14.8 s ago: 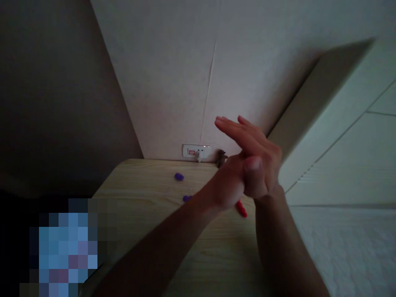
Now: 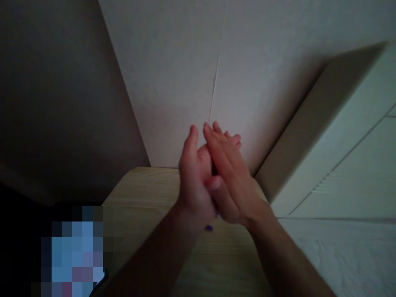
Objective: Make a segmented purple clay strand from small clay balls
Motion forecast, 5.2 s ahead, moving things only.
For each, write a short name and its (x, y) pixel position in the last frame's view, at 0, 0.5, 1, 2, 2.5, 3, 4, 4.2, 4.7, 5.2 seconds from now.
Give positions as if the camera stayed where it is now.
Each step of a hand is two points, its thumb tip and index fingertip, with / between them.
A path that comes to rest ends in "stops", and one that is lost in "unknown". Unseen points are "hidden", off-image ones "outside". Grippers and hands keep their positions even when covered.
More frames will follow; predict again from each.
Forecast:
small purple clay ball: hidden hidden hidden (240, 159) (228, 203) (226, 205) (223, 208) stops
left hand: (203, 129)/(231, 119) (220, 132)/(254, 121) (244, 143)/(272, 134) (204, 138)/(212, 137) (212, 209)/(213, 199) (218, 215)/(219, 208) (217, 210)/(219, 206) stops
right hand: (206, 192)/(199, 131) (235, 165)/(219, 125) (250, 157)/(218, 134) (239, 154)/(228, 166) (226, 204)/(224, 198) (225, 205)/(225, 204) (221, 211)/(223, 207) stops

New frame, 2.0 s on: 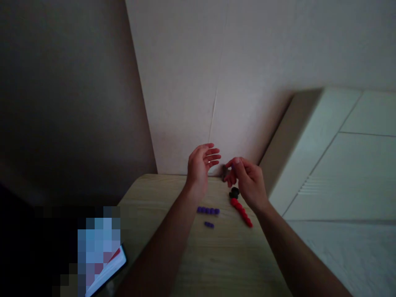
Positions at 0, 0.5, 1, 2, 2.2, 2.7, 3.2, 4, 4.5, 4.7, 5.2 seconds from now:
small purple clay ball: (234, 163) (227, 202) (225, 205) (223, 207) stops
left hand: (207, 148)/(213, 147) (213, 209)/(214, 201) (218, 215)/(219, 209) (218, 209)/(219, 207) (218, 209)/(220, 207) (219, 210)/(220, 207) (218, 210)/(219, 207) (218, 212)/(218, 208) (208, 198)/(212, 191) (194, 187)/(199, 182) (199, 190)/(202, 188)
right hand: (233, 159)/(225, 169) (225, 202)/(224, 199) (224, 204)/(225, 205) (221, 210)/(222, 207) (221, 210)/(222, 208) (221, 211)/(222, 208) (220, 211)/(221, 209) (219, 210)/(221, 209) stops

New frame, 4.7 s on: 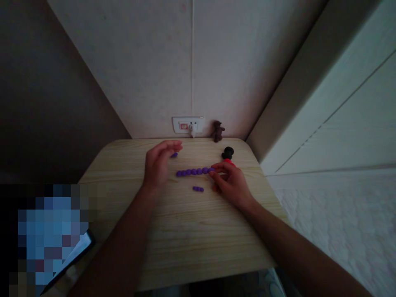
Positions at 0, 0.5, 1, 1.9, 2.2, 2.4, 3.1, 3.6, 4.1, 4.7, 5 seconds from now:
left hand: (174, 149)/(182, 144) (182, 153)/(186, 150) (183, 154)/(187, 151) (201, 177)/(202, 165) (201, 177)/(202, 171) (203, 179)/(203, 171) (202, 177)/(202, 170) (181, 154)/(184, 154) (179, 156)/(182, 151) (201, 176)/(201, 171) (202, 176)/(202, 173)

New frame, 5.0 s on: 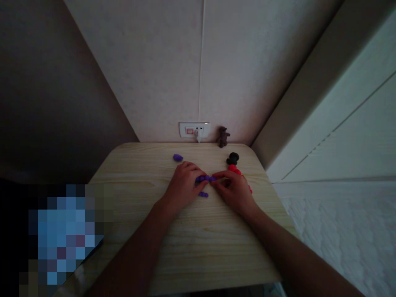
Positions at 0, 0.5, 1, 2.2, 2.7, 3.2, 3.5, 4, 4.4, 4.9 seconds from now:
left hand: (207, 181)/(207, 178) (191, 176)/(201, 166) (203, 179)/(205, 171) (207, 181)/(209, 177) (207, 181)/(208, 177) (208, 177)/(209, 173) (208, 179)/(208, 173) (207, 177)/(208, 174) stops

